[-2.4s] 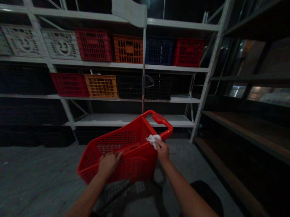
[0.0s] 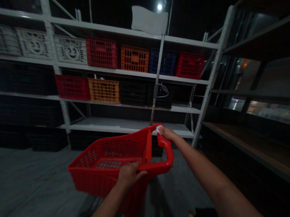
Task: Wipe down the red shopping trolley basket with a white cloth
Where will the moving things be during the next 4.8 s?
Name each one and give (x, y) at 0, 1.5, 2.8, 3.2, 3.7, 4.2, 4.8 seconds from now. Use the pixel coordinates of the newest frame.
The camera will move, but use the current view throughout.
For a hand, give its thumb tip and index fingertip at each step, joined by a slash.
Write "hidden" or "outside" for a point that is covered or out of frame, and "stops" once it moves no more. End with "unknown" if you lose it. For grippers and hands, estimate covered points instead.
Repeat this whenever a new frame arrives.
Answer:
red shopping trolley: (121, 164) (123, 162) (123, 162) (123, 160) (122, 160) (121, 160) (117, 159)
white cloth: (159, 130) (162, 147) (156, 155) (158, 152) (159, 145) (164, 150) (159, 136)
left hand: (146, 170)/(139, 168) (145, 164)/(139, 161) (143, 163)/(137, 162) (142, 163)/(136, 162) (138, 164)/(133, 162) (128, 166)/(127, 161) (139, 155)/(138, 151)
right hand: (159, 132)/(157, 131) (167, 145)/(165, 142) (156, 159)/(154, 159) (156, 155)/(155, 155) (158, 150)/(159, 145) (162, 148)/(163, 150) (163, 141)/(166, 136)

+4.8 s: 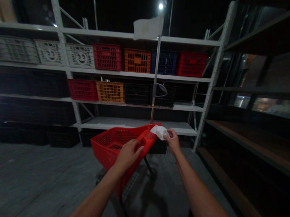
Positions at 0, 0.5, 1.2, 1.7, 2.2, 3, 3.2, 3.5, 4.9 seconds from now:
red shopping trolley: (123, 149) (121, 148) (120, 150) (120, 147) (122, 146) (127, 146) (127, 147) (126, 148) (129, 146)
white cloth: (159, 131) (145, 133) (142, 136) (140, 140) (149, 129) (160, 135) (156, 137) (155, 139) (152, 133)
left hand: (142, 147)/(141, 144) (146, 146)/(139, 149) (148, 153)/(140, 152) (144, 154)/(136, 153) (141, 153)/(134, 153) (142, 154)/(135, 153) (141, 153)/(134, 153) (140, 154)/(133, 153) (134, 143)/(126, 146)
right hand: (164, 135)/(166, 132) (149, 138)/(146, 132) (146, 134)/(143, 137) (138, 135)/(141, 137) (152, 129)/(149, 128) (161, 137)/(160, 134) (156, 141)/(157, 137) (153, 142)/(154, 136) (151, 132)/(149, 133)

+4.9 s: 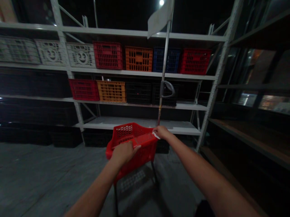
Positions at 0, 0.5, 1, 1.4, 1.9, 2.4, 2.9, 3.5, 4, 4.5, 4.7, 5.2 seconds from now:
red shopping trolley: (133, 148) (131, 147) (133, 149) (133, 150) (132, 150) (133, 151) (134, 151) (130, 151) (129, 153) (131, 154) stops
white cloth: (156, 134) (155, 134) (155, 134) (156, 134) (158, 137) (166, 137) (155, 142) (162, 139) (157, 150) (159, 130) (155, 136) (155, 131)
left hand: (138, 145)/(129, 147) (135, 145)/(125, 148) (131, 151)/(120, 152) (132, 149)/(123, 152) (132, 149)/(123, 152) (132, 149)/(122, 151) (134, 148)/(124, 151) (123, 152)/(114, 154) (109, 155)/(104, 153) (109, 152)/(108, 150) (110, 145)/(109, 142) (158, 156)/(152, 157)
right hand: (155, 133)/(152, 134) (154, 133)/(152, 133) (162, 138)/(161, 141) (157, 135)/(158, 136) (159, 136)/(157, 137) (170, 139)/(167, 136) (152, 149)/(148, 145) (161, 134)/(159, 133) (161, 146)/(160, 146) (160, 127)/(162, 125) (154, 134)/(159, 133) (153, 127)/(159, 125)

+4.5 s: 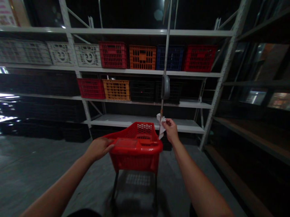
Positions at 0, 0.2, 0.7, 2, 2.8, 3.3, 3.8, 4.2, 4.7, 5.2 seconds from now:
red shopping trolley: (135, 148) (137, 148) (137, 148) (153, 148) (155, 150) (153, 152) (154, 151) stops
white cloth: (161, 126) (158, 132) (158, 127) (159, 142) (150, 147) (135, 137) (134, 139) (133, 140) (136, 126) (136, 128)
left hand: (115, 145)/(114, 144) (117, 139)/(115, 136) (160, 150)/(155, 151) (142, 142)/(140, 144) (137, 146)/(131, 151) (126, 144)/(122, 150) (125, 144)/(121, 149) (125, 145)/(121, 151) stops
right hand: (163, 124)/(164, 122) (157, 130)/(162, 129) (156, 123)/(162, 121) (157, 146)/(155, 142) (153, 149)/(149, 148) (135, 137)/(134, 138) unknown

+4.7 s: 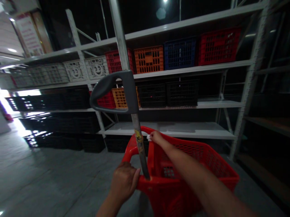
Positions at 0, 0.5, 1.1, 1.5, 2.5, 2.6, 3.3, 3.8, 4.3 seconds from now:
red shopping trolley: (179, 175) (180, 177) (179, 180) (180, 180) (176, 179) (176, 179) (179, 179) (176, 173) (174, 173)
white cloth: (149, 137) (149, 139) (148, 155) (154, 170) (197, 180) (195, 181) (169, 176) (162, 174) (185, 173)
left hand: (138, 171)/(135, 180) (139, 170)/(134, 179) (141, 167)/(136, 175) (141, 165)/(136, 171) (135, 163)/(130, 168) (136, 162)/(131, 169) (152, 169)/(143, 160) (149, 163)/(142, 165) (146, 163)/(140, 165)
right hand: (148, 138)/(149, 139) (150, 140)/(149, 140) (150, 153)/(147, 153) (154, 171)/(152, 167) (199, 182)/(193, 181) (197, 181)/(190, 176) (177, 174)/(174, 174) (167, 170)/(163, 169) (186, 170)/(180, 165)

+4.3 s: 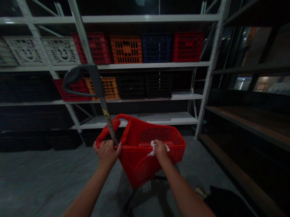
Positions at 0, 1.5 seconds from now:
white cloth: (155, 148) (182, 147)
right hand: (155, 146)/(151, 143) (182, 146)/(179, 144)

